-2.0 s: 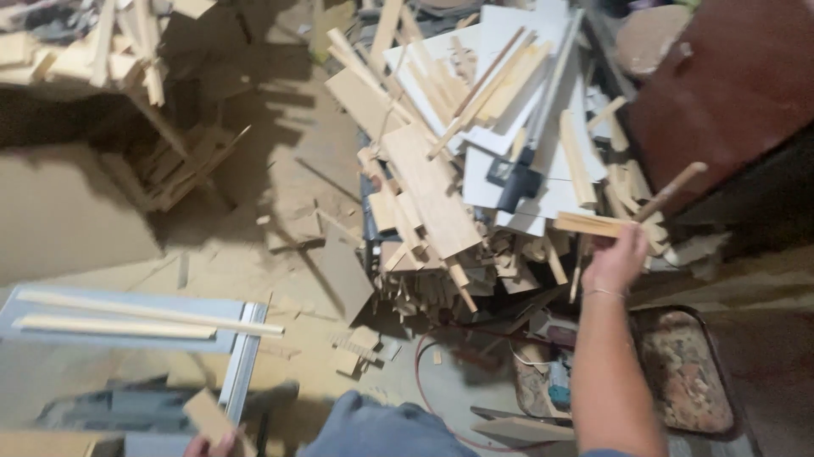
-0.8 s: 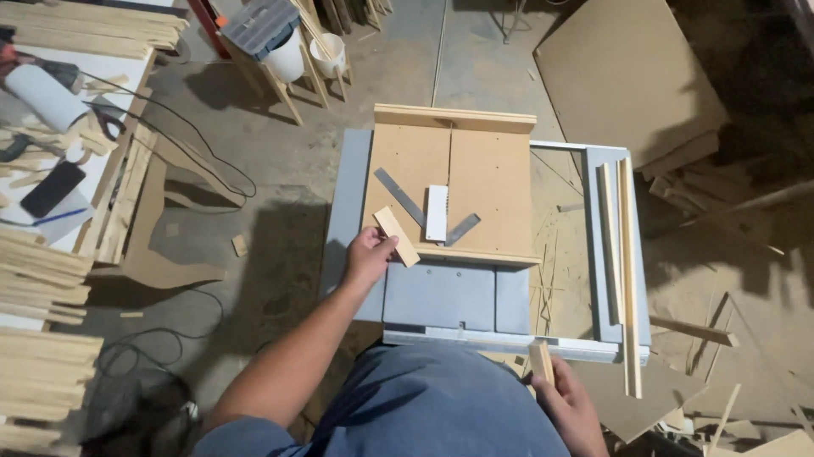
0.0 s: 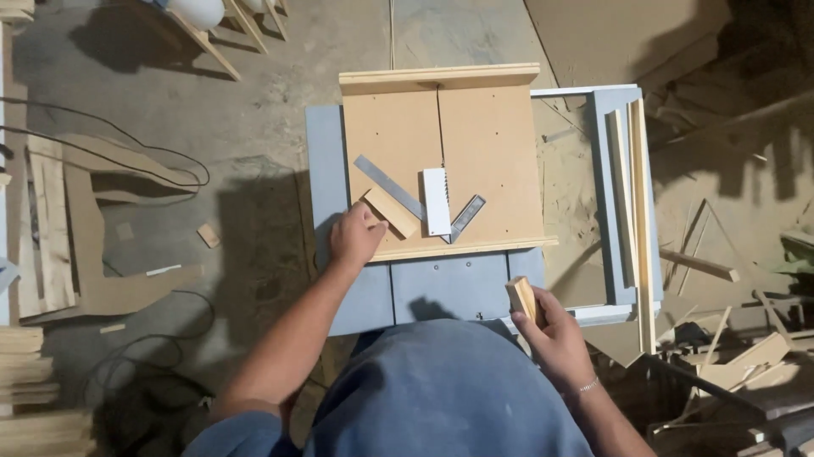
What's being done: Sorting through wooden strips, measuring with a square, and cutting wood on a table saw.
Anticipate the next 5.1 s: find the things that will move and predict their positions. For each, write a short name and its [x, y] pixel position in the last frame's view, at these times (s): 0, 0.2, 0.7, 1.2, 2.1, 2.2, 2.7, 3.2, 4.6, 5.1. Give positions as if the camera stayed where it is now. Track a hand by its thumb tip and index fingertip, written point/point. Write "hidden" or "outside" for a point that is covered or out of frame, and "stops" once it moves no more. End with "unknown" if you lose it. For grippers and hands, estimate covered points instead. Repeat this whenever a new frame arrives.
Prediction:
short thick pine block: [523, 302] [531, 265] [513, 209] [516, 203] [501, 199] stops
left hand: [386, 225]/[371, 221] [404, 239]/[382, 206] [412, 236]/[386, 198] [416, 231]/[388, 194] [416, 232]/[390, 195] [416, 233]/[390, 195] [412, 235]/[390, 196] [411, 235]/[390, 197] [414, 234]/[391, 197] [412, 229]/[399, 208]
right hand: [517, 314]/[523, 291] [518, 279]/[530, 258] [514, 225]/[506, 204] [516, 215]/[527, 182] [493, 222]/[513, 179] stops

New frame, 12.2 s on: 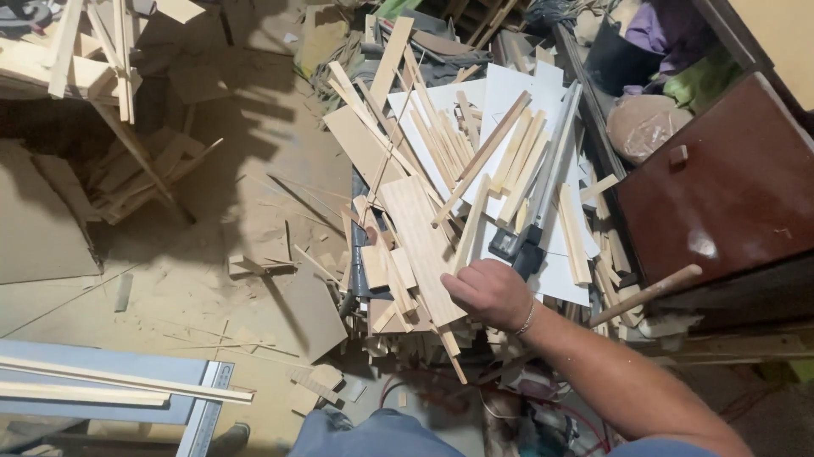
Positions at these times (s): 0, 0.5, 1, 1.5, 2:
long pale wooden strip: [469, 228] [474, 230] [280, 350] [199, 440] [290, 309]
right hand: [454, 287]/[445, 279] [463, 271]/[468, 266] [354, 410]/[370, 398] [338, 414]/[342, 403] [367, 345]/[355, 333]

